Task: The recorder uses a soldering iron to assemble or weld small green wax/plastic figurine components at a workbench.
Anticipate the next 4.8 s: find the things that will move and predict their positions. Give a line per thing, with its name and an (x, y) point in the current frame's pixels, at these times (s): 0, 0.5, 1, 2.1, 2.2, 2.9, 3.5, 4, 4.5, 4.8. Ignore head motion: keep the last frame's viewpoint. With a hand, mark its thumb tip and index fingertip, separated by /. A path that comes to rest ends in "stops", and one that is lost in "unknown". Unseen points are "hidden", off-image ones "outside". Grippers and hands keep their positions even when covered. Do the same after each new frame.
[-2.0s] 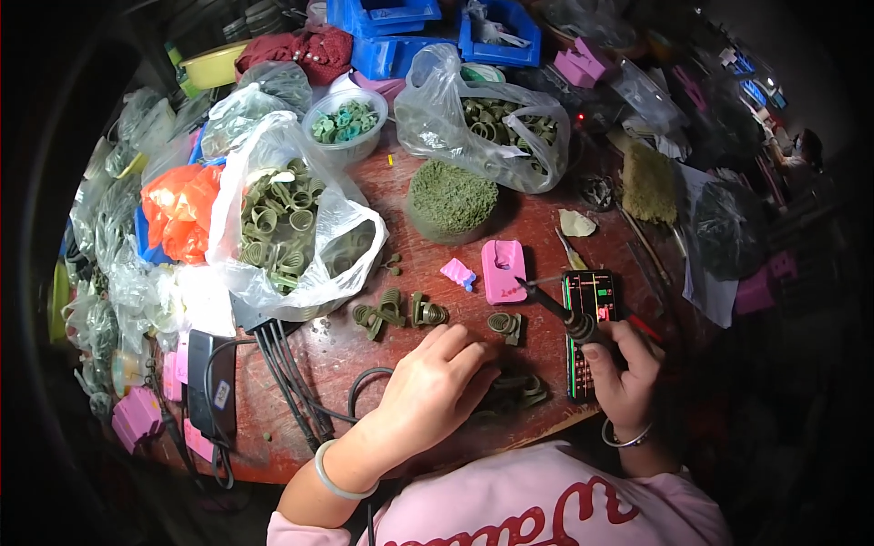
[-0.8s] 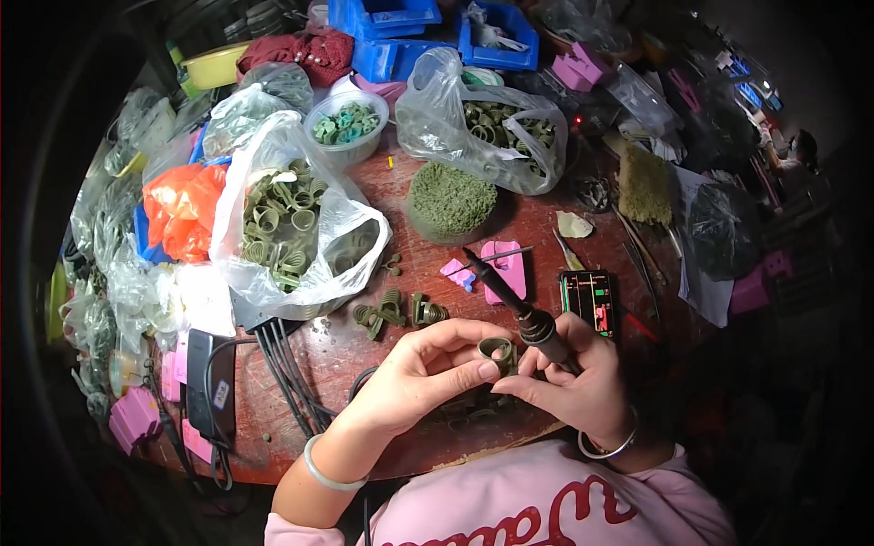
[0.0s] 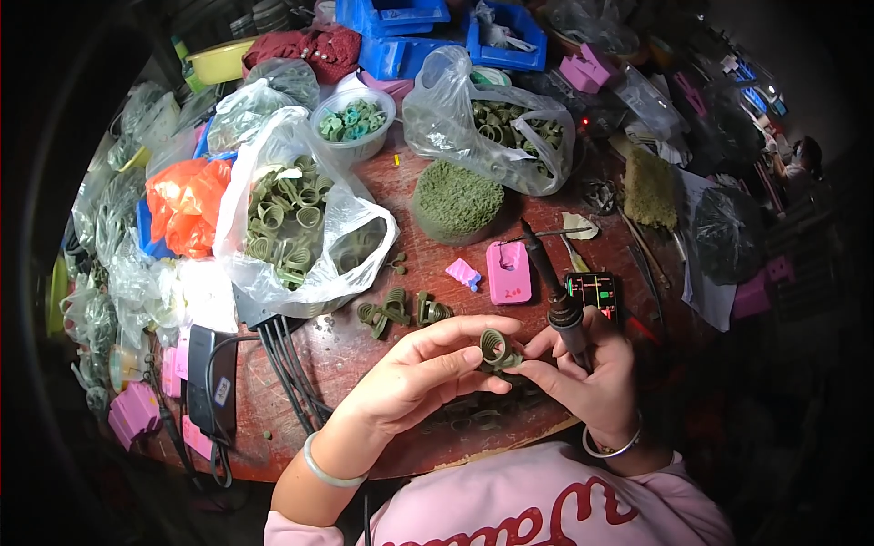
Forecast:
soldering iron: (564, 310) (564, 307) (565, 316) (564, 301) (557, 308) (514, 313) (552, 291) (545, 303) (542, 327) (532, 337)
green ribbed wax ring: (498, 349) (500, 346) (497, 353) (490, 351) (488, 351) (490, 359) (437, 344) (445, 371) (435, 358) (434, 357)
left hand: (476, 351)/(504, 322) (487, 364)/(502, 320) (490, 376)/(501, 330) (494, 375)/(499, 337) (494, 374)/(498, 334) (496, 372)/(491, 341) (480, 362)/(470, 340) (477, 384)/(483, 362) (481, 366)/(483, 350) (483, 363)/(482, 345)
right hand: (523, 365)/(550, 348) (524, 359)/(549, 344) (525, 363)/(549, 345) (561, 340)/(563, 329) (550, 345)/(552, 332) (509, 363)/(520, 333) (547, 337)/(547, 320) (540, 347)/(542, 330) (512, 390)/(542, 336) (508, 383)/(538, 336)

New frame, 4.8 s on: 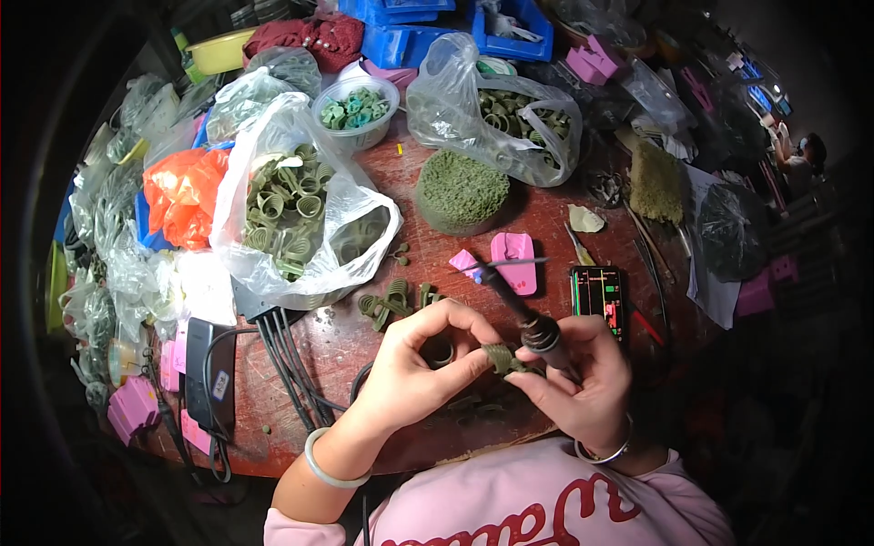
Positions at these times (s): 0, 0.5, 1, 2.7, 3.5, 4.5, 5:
soldering iron: (538, 332) (568, 302) (550, 302) (563, 288) (541, 311) (558, 299) (560, 308)
green ribbed wax ring: (437, 351) (446, 358) stops
green ribbed wax ring: (503, 360) (512, 345) (506, 352) (480, 347) (473, 352) stops
green ribbed wax ring: hidden hidden hidden (531, 378) (517, 338) stops
left hand: (487, 357)/(486, 339) (507, 373)/(505, 339) (505, 379)/(509, 343) (508, 376)/(500, 344) (495, 360)/(493, 343) (505, 370)/(503, 341) (505, 364)/(496, 308)
right hand: (513, 378)/(545, 330) (523, 370)/(557, 315) (523, 362)/(546, 318) (553, 336)/(553, 317) (533, 353)/(542, 325) (545, 342)/(553, 319) (544, 347)/(561, 315)

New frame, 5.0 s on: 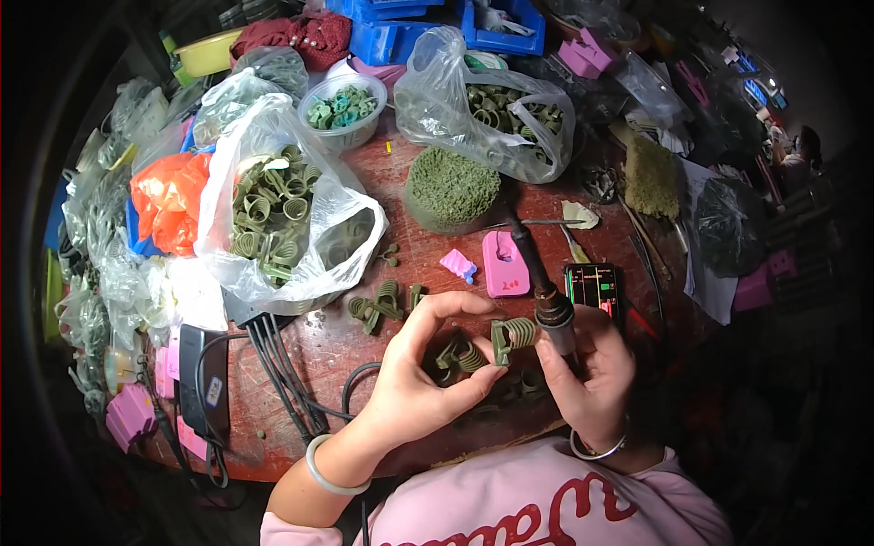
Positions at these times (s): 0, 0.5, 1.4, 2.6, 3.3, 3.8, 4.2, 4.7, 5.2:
soldering iron: (553, 308) (555, 317) (594, 304) (578, 299) (573, 303) (568, 304) stops
green ribbed wax ring: (512, 337) (510, 342) (459, 343) (471, 355) stops
left hand: (497, 367)/(486, 310) (498, 375)/(501, 318) (469, 364)/(484, 331) (504, 380)/(497, 337) stops
right hand: (537, 349)/(554, 315) (525, 357)/(549, 317) (549, 370)/(575, 358) (527, 357)/(556, 346) (530, 351)/(552, 338) stops

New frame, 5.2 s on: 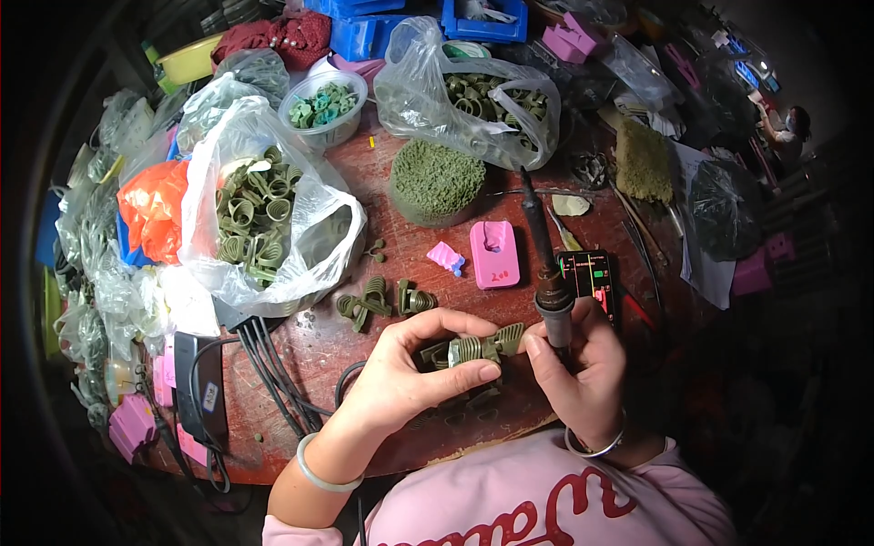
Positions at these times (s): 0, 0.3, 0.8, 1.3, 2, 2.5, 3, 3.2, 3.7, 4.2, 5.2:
soldering iron: (553, 296) (549, 294) (545, 294) (552, 289) (563, 282) (557, 283) (567, 326) (568, 323) (561, 319) (564, 309) (515, 335)
green ribbed wax ring: (466, 351) (465, 350) (465, 348) (467, 348) (453, 330) (444, 323) (438, 314) (433, 308) hidden hidden hidden
green ribbed wax ring: (504, 340) (504, 338) (505, 336) (505, 343) (485, 322) (476, 313) (473, 302) (466, 298) (392, 272) (443, 294) (474, 346)
green ribbed wax ring: hidden hidden hidden hidden hidden hidden hidden hidden (497, 375) (497, 375) (493, 357)
left hand: (496, 375)/(490, 330) (496, 372)/(487, 326) (492, 375)/(485, 327) (482, 359)/(491, 332) (465, 358)/(461, 295) (461, 352)/(456, 299) (454, 336)/(434, 265) (448, 330)/(425, 262) (416, 309)/(396, 244) (433, 312)/(424, 268) (477, 369)/(482, 328)
right hand: (522, 344)/(543, 323) (523, 343)/(544, 319) (530, 341)/(540, 315) (524, 338)/(521, 319) (534, 329)/(535, 312) (541, 330)/(546, 311) (560, 347)/(574, 328) (557, 345)/(567, 329) (552, 340)/(559, 331) (551, 333)/(554, 327) (494, 357)/(502, 335)

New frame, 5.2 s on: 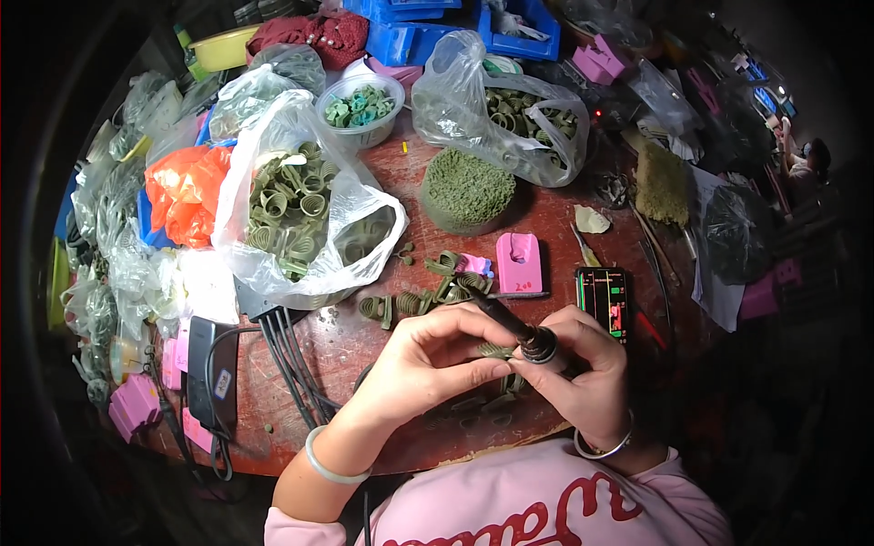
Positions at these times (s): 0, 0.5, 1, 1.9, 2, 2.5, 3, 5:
soldering iron: (537, 343) (530, 315) (551, 299) (567, 305) (563, 307) (562, 308) (572, 298) (562, 310)
green ribbed wax ring: (497, 351) (477, 343) hidden hidden hidden hidden hidden hidden
green ribbed wax ring: (512, 363) (511, 354) (508, 337) (459, 332) (459, 332) hidden hidden hidden
left hand: (498, 373)/(506, 334) (491, 357)/(500, 306) (499, 363)/(497, 307) (507, 398)/(520, 372) (500, 390)/(514, 366) (498, 359)/(492, 333) (508, 370)/(504, 317) (510, 374)/(509, 325)
right hand: (515, 362)/(525, 342) (511, 355)/(527, 327) (523, 348)/(548, 309) (551, 337)/(562, 327) (548, 340)/(560, 329) (539, 348)/(549, 334) (544, 344)/(558, 320) (538, 345)/(547, 323)

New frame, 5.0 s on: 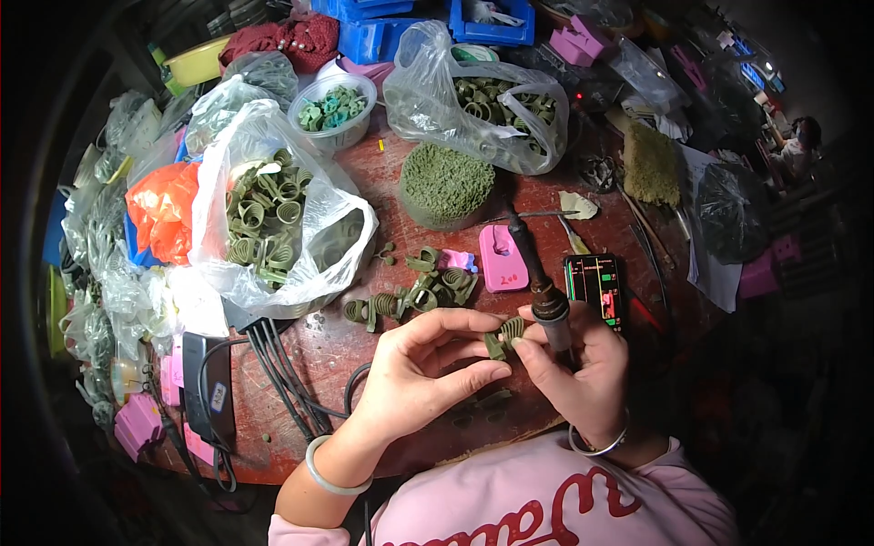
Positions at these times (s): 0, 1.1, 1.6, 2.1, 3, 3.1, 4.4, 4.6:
soldering iron: (549, 303) (570, 288) (565, 292) (566, 284) (543, 310) (544, 310) (548, 301) (542, 304)
green ribbed wax ring: (505, 337) (456, 325) stops
green ribbed wax ring: hidden hidden hidden hidden (500, 343) (501, 341) (421, 352) hidden
left hand: (498, 372)/(494, 322) (494, 421)/(491, 387) (490, 367)/(485, 354) (508, 423)/(524, 395) (493, 368)/(498, 328) (494, 366)/(498, 327) (477, 359)/(458, 347) (476, 428)/(457, 397)
right hand: (526, 341)/(533, 317) (550, 326)/(557, 298) (534, 330)/(533, 323) (545, 323)/(539, 319) (525, 351)/(525, 330) (524, 351)/(525, 332) (532, 337)/(532, 321) (526, 341)/(527, 328)

